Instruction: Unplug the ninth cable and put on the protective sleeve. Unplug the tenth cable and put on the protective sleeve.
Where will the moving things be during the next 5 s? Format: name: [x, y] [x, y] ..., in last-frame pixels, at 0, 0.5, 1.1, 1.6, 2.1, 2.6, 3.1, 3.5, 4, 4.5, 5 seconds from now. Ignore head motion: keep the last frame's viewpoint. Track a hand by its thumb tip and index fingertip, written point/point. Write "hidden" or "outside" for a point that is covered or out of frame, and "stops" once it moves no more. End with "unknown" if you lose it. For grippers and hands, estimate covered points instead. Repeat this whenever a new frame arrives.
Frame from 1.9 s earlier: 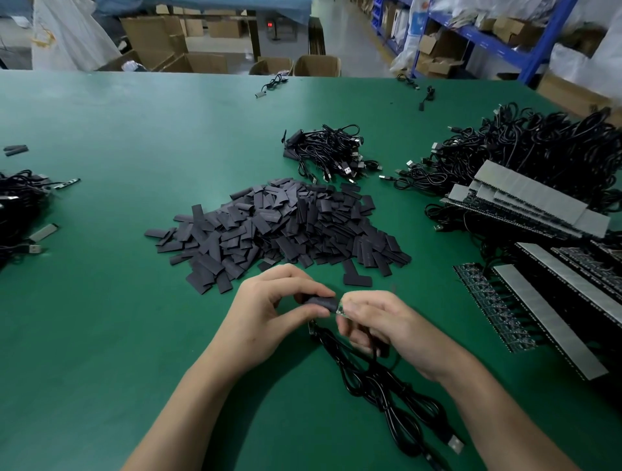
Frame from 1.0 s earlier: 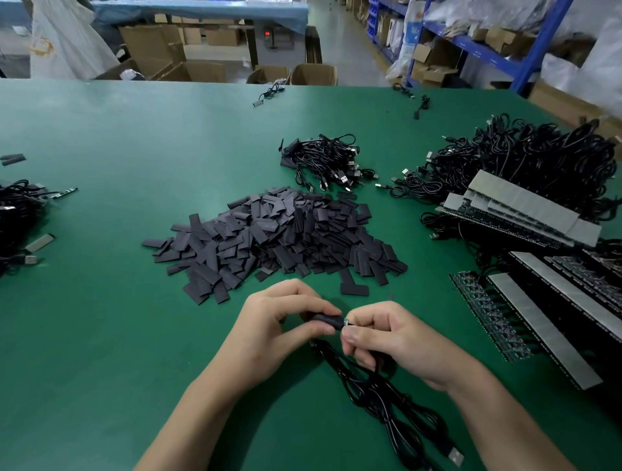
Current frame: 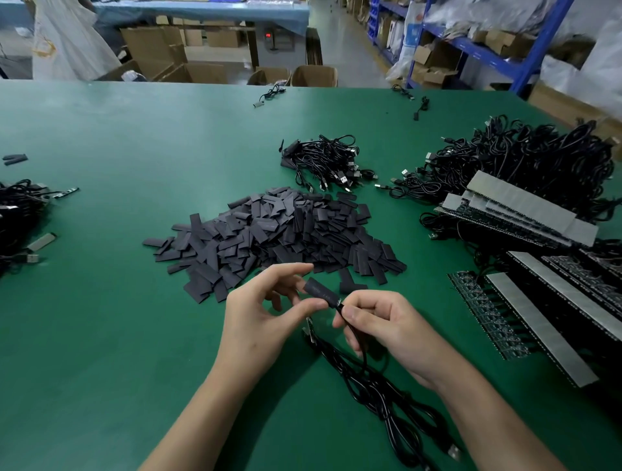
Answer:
black USB cable with small circuit board: [370, 348] [358, 347] [362, 344] [336, 350] [393, 251] [338, 124] hidden hidden hidden hidden hidden
black protective sleeve: [323, 292] [326, 288] [327, 290] [290, 267] [350, 175] [314, 94] hidden hidden hidden hidden hidden
black USB cable with small circuit board: [379, 408] [379, 408] [379, 408] [379, 408] [379, 408] [379, 408] [356, 381] [368, 406] [363, 407] [366, 402] [410, 357]
black USB cable with small circuit board: [408, 404] [408, 404] [408, 404] [408, 404] [408, 404] [408, 404] [365, 360] [389, 388] [385, 391] [396, 409] [415, 401]
left hand: [325, 302]/[314, 269] [319, 291]/[318, 266] [311, 288]/[316, 270] [281, 270]/[280, 258] [339, 327]/[336, 317] [298, 295]/[286, 278] [304, 287]/[301, 277] [315, 301]/[320, 300] [322, 298]/[327, 300] [318, 295]/[323, 293] [286, 260]/[298, 246]
right hand: [339, 306]/[333, 325] [337, 301]/[330, 320] [333, 301]/[328, 321] [317, 332]/[314, 345] [381, 219]/[375, 236] [329, 114]/[335, 115] [336, 243]/[330, 252] [321, 295]/[320, 313] [328, 291]/[327, 311] [320, 312]/[310, 326] [361, 259]/[355, 285]

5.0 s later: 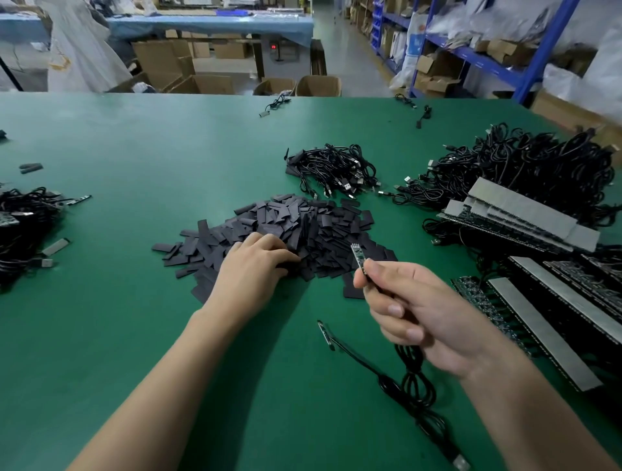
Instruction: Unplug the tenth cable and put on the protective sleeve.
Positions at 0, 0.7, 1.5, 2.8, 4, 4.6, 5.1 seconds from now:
black USB cable with small circuit board: [412, 359] [377, 306] [350, 322] [352, 329] [379, 334] [385, 357] [379, 357]
black protective sleeve: hidden hidden [312, 302] [321, 323] [323, 322] [333, 298] [335, 302]
left hand: [290, 265]/[302, 251] [314, 288]/[335, 283] [318, 301]/[335, 291] [332, 331]/[334, 314] [336, 329]/[336, 315] [317, 299]/[318, 282] [319, 301]/[322, 289]
right hand: [364, 262]/[357, 288] [357, 291]/[353, 314] [345, 313]/[369, 335] [344, 322]/[367, 346] [345, 322]/[340, 334] [349, 308]/[344, 324] [348, 314]/[344, 329]

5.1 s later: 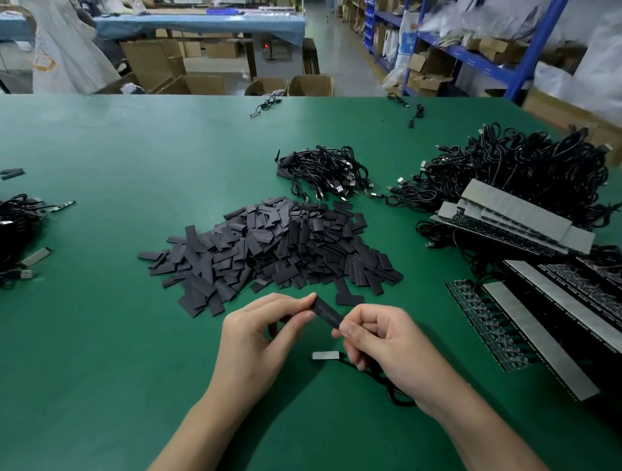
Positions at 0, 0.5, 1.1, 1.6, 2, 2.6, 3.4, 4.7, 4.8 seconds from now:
black USB cable with small circuit board: [373, 365] [370, 366] [367, 364] [343, 331] [342, 337] [357, 142] hidden hidden hidden
black protective sleeve: [327, 312] [328, 312] [327, 312] [302, 298] [278, 284] [312, 118] hidden hidden hidden
black USB cable with small circuit board: [396, 390] [396, 390] [396, 390] [396, 390] [396, 390] [412, 390] [375, 358] [399, 408] [398, 408]
left hand: [310, 312]/[313, 298] [312, 313]/[315, 296] [311, 313]/[315, 299] [304, 298]/[289, 295] [277, 284]/[266, 279] [339, 375]/[330, 349] [301, 290]/[305, 298] [324, 330]/[327, 316] [327, 330]/[328, 314]
right hand: [340, 323]/[336, 340] [337, 324]/[336, 338] [338, 324]/[337, 337] [330, 335]/[328, 321] [336, 343]/[343, 346] [353, 138]/[357, 141] [327, 322]/[334, 343] [342, 313]/[343, 332] [341, 313]/[339, 333]

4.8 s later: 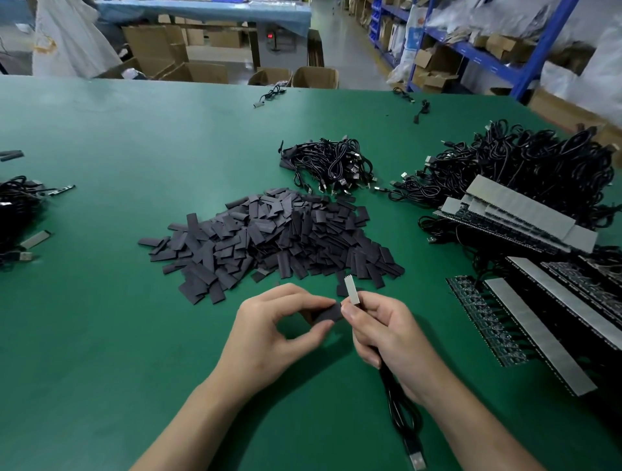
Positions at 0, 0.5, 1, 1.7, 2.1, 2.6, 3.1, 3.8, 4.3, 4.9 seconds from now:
black USB cable with small circuit board: [398, 398] [397, 390] [405, 398] [409, 401] [411, 403] [403, 394] [411, 396] [403, 389] [403, 393] [361, 337]
black protective sleeve: [328, 314] [315, 304] [315, 310] [315, 320] [318, 327] [313, 318] [319, 324] [330, 299] [331, 300] [287, 274]
left hand: [328, 321]/[330, 305] [321, 311]/[322, 299] [318, 317]/[319, 302] [321, 323]/[324, 312] [324, 330]/[328, 319] [320, 320]/[321, 308] [327, 325]/[327, 314] [312, 301]/[309, 287] [315, 298]/[313, 291] [279, 273]/[279, 259]
right hand: [343, 303]/[340, 323] [356, 295]/[354, 324] [345, 317]/[367, 340] [340, 326]/[366, 345] [339, 330]/[364, 348] [349, 319]/[344, 341] [346, 322]/[341, 342] [349, 309]/[340, 329] [341, 312]/[336, 331] [337, 332]/[340, 322]

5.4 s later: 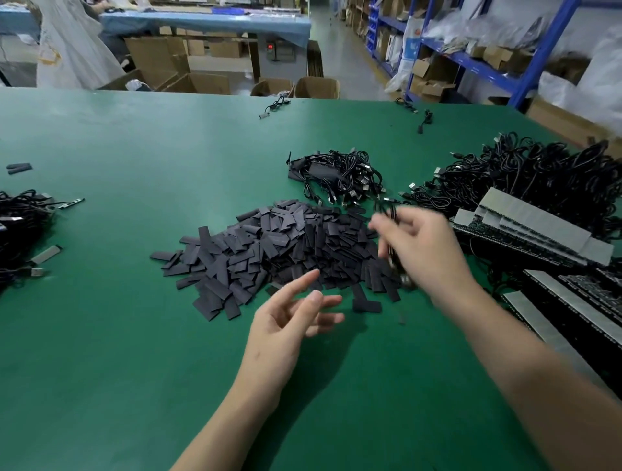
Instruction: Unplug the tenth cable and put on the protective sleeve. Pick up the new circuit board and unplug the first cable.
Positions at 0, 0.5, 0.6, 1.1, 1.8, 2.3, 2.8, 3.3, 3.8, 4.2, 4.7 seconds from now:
black USB cable with small circuit board: [389, 228] [334, 168] hidden hidden hidden hidden hidden hidden hidden hidden hidden
black protective sleeve: [324, 173] [309, 149] stops
circuit board strip with attached cables: [535, 219] [535, 219] [535, 219] [538, 220] [540, 213] [555, 165] outside outside hidden [379, 361] [360, 348]
black USB cable with small circuit board: hidden hidden hidden hidden hidden hidden hidden hidden hidden [291, 437] [284, 415]
left hand: [316, 294]/[317, 269] [315, 295]/[321, 275] [319, 298]/[326, 278] [343, 324]/[354, 311] [345, 329]/[356, 318] [408, 326]/[416, 301] [558, 153]/[561, 166] [600, 83]/[560, 77] [238, 409]/[277, 368] [314, 316]/[317, 344] [322, 335]/[324, 344]
right hand: [373, 216]/[372, 236] [349, 198]/[352, 190] [365, 230]/[366, 222] [503, 235]/[529, 207] [515, 226]/[528, 196] [527, 185]/[546, 150] [591, 102]/[605, 69] unknown

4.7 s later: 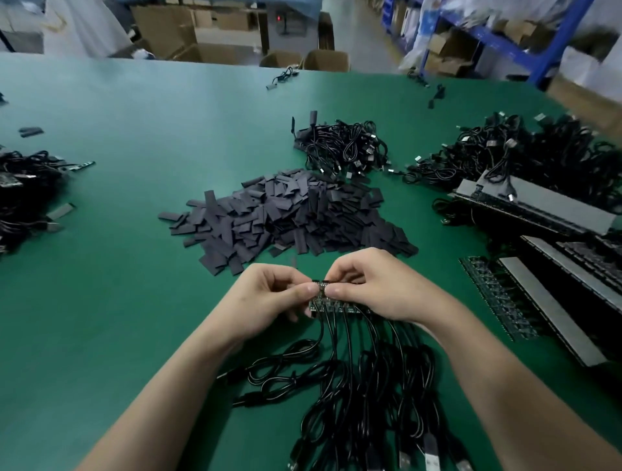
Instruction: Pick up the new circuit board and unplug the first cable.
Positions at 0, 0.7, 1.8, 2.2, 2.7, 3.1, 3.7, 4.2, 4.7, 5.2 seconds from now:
circuit board strip with attached cables: [355, 299] [344, 307] [351, 307] stops
black USB cable with small circuit board: [282, 357] [282, 323] [367, 264] [374, 264] [372, 269] [373, 267] [373, 268] [363, 274] [364, 275] [364, 281]
black protective sleeve: hidden hidden [324, 244] [349, 275] [341, 288] [346, 283] [346, 283] [327, 268] [329, 271] [332, 279]
left hand: [319, 287]/[321, 296] [307, 256]/[309, 268] [314, 244]/[319, 247] [340, 270]/[349, 269] [353, 298]/[350, 276] [355, 290]/[355, 272] [355, 289]/[356, 271] [336, 273]/[338, 260] [337, 277]/[339, 262] [341, 284]/[342, 270]
right hand: [323, 291]/[324, 293] [305, 283]/[297, 282] [358, 260]/[353, 285] [361, 266]/[355, 281] [357, 274]/[352, 284] [356, 278]/[347, 278] [362, 283]/[353, 281] [371, 263]/[369, 302] [369, 268]/[373, 306] [366, 272]/[375, 309]

